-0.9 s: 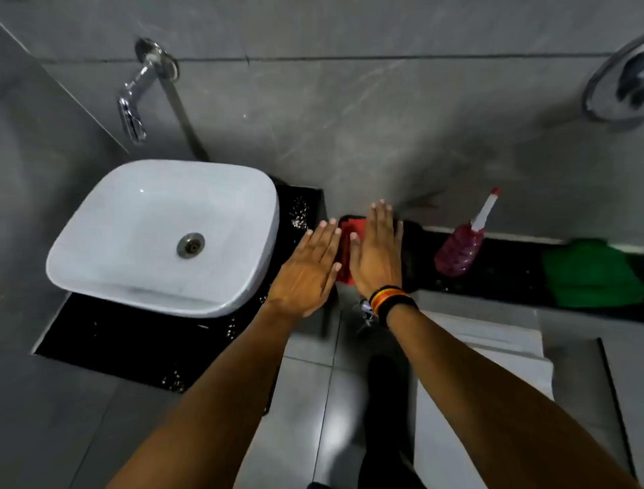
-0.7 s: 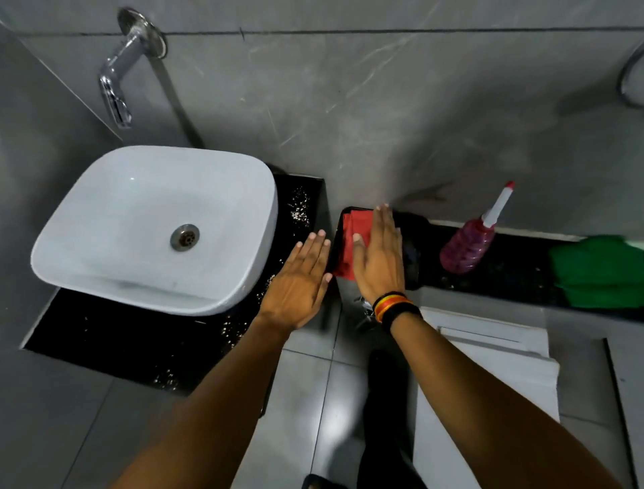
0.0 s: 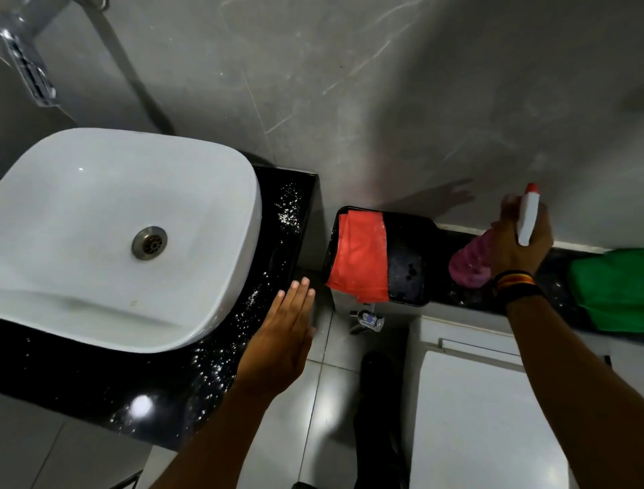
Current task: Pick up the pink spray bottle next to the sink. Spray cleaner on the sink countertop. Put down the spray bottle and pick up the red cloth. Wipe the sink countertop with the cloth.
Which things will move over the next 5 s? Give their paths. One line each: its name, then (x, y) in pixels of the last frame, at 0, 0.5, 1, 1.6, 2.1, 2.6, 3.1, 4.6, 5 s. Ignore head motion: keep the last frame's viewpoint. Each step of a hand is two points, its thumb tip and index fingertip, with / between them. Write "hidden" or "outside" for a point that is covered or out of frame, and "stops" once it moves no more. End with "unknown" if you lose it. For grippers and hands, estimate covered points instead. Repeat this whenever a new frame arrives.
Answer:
pink spray bottle: (483, 254) (408, 420) (402, 433) (397, 447) (397, 438) (403, 447) (477, 296) (474, 254) (474, 254)
red cloth: (360, 255) (360, 255) (360, 255) (360, 255) (360, 255) (360, 255) (360, 255) (303, 174) (292, 171)
right hand: (512, 194)/(508, 201) (399, 328)/(394, 334) (402, 348)/(397, 359) (393, 354)/(391, 358) (408, 353)/(402, 366) (394, 348)/(392, 356) (510, 228)/(500, 247) (290, 199)/(292, 189) (283, 198)/(284, 195)

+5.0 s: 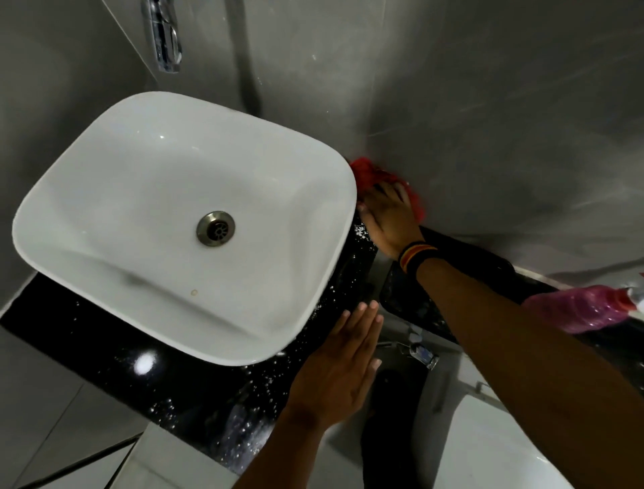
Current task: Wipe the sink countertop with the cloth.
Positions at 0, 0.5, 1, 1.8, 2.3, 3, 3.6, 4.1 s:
red cloth: (387, 184) (359, 269) (258, 420) (205, 391) (67, 318) (167, 398) (251, 454) (300, 388)
left hand: (376, 358)/(377, 314) (329, 415)/(329, 366) (196, 476)/(189, 416) (208, 400)/(211, 354) (58, 311)/(54, 282) (155, 403)/(112, 398) outside (246, 438)/(243, 393)
right hand: (364, 209)/(361, 204) (343, 304)/(334, 277) (217, 453)/(243, 397) (222, 398)/(245, 355) (216, 393)/(243, 354) (223, 400)/(238, 360) outside/(200, 452) (306, 382)/(291, 352)

